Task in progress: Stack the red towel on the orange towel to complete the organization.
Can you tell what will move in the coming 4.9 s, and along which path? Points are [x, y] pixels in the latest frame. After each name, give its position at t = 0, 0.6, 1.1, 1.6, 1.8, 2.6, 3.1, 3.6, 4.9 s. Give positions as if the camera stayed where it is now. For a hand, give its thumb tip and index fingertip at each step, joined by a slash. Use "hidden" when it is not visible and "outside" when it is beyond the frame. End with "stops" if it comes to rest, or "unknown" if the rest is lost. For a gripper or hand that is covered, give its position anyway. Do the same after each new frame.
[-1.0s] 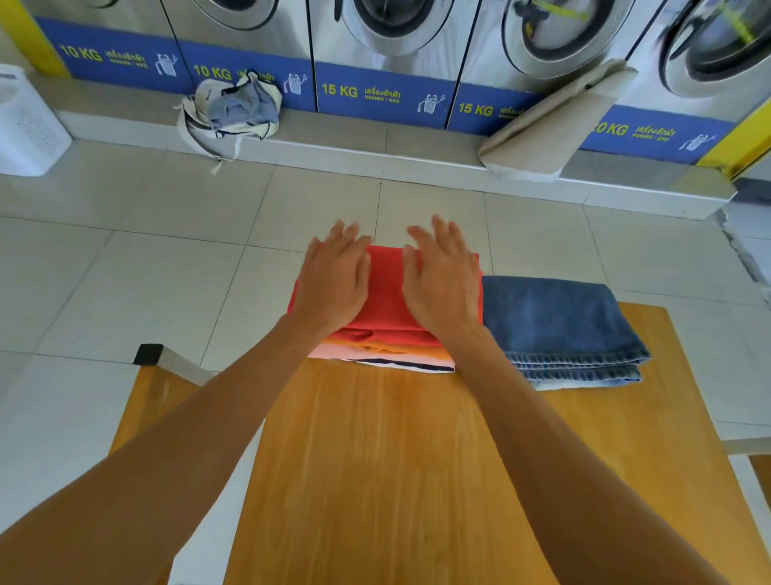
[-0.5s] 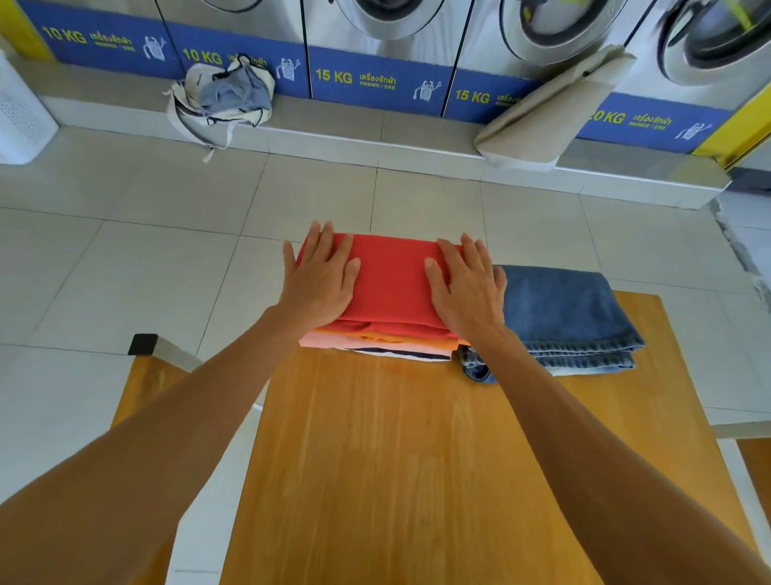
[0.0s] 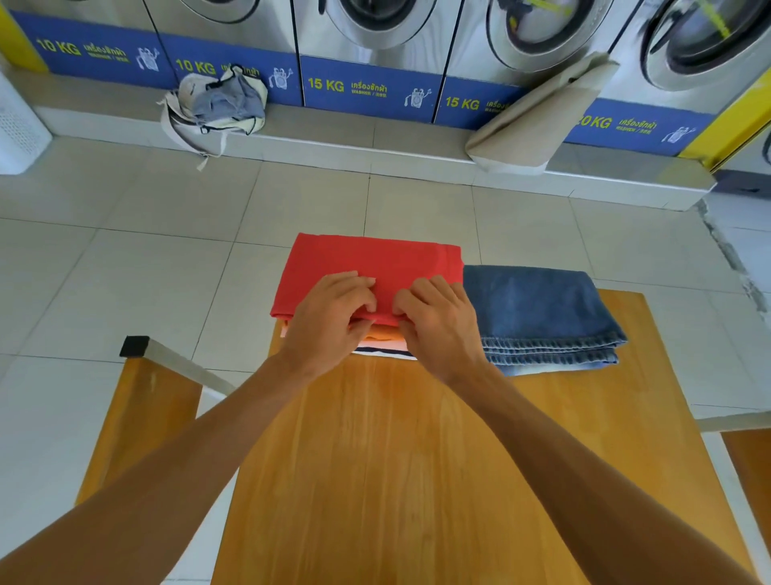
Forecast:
left hand: [370, 322]/[369, 311] [338, 333]/[330, 329] [325, 251]/[329, 258] [336, 263]/[321, 239] [327, 265]/[307, 242] [310, 255]/[300, 266] [291, 258]/[293, 277] [287, 254]/[297, 283] [369, 274]/[350, 244]
right hand: [410, 308]/[406, 312] [432, 325]/[423, 324] [421, 253]/[416, 244] [406, 266]/[422, 246] [409, 264]/[423, 244] [394, 274]/[409, 248] [439, 268]/[456, 262] [431, 272]/[435, 291] [390, 271]/[404, 244]

